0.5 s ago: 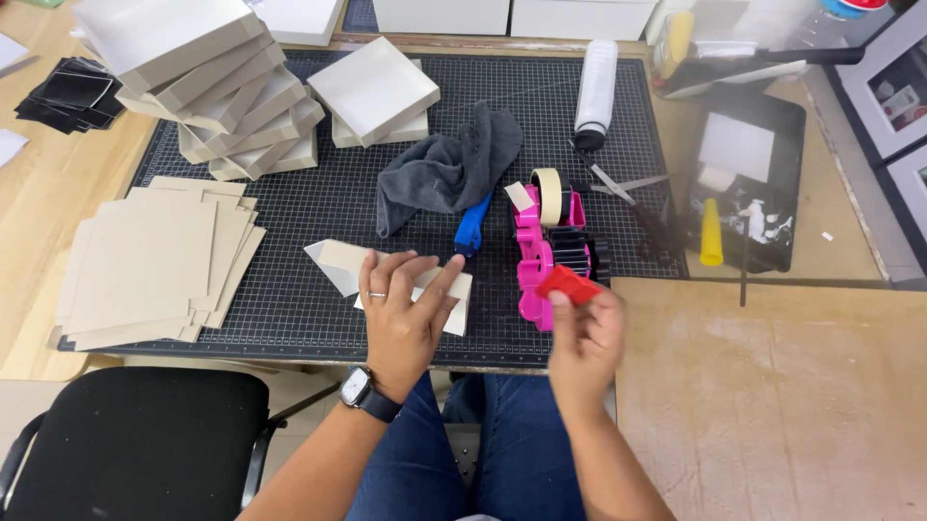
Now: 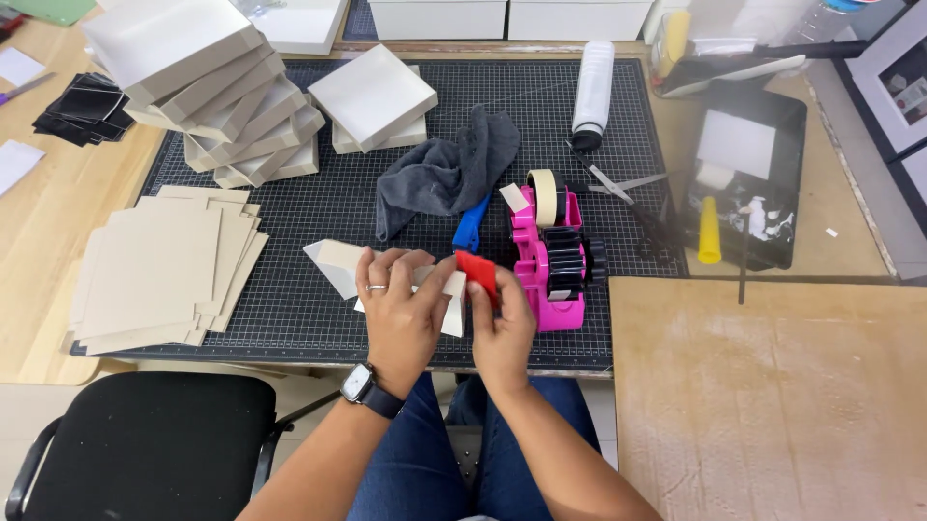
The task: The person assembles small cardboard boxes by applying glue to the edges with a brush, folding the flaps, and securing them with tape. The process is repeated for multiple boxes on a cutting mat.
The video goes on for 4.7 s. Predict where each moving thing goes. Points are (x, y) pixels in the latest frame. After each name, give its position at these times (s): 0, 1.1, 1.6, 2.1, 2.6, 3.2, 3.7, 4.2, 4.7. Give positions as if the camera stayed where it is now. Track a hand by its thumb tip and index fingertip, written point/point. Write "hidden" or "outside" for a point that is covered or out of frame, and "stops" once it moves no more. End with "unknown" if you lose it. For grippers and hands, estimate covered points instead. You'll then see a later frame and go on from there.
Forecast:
partly folded cardboard box: (391, 287) (424, 344) (425, 343) (391, 321) (398, 290) (408, 277) (406, 270) stops
red plastic scraper: (478, 275) (450, 283) (487, 283) (600, 295) (582, 306) stops
left hand: (451, 278)/(454, 259) (427, 277)/(439, 262) (425, 279)/(437, 258) (389, 256)/(363, 207) (390, 220)/(349, 169) (398, 256)/(370, 202) (428, 334)/(426, 296) (428, 333)/(429, 299) (434, 332)/(435, 299)
right hand: (470, 281)/(480, 266) (457, 300)/(453, 281) (484, 305)/(493, 285) (613, 291)/(649, 258) (380, 371)/(382, 337) (436, 340)/(430, 326) (443, 328)/(432, 322) stops

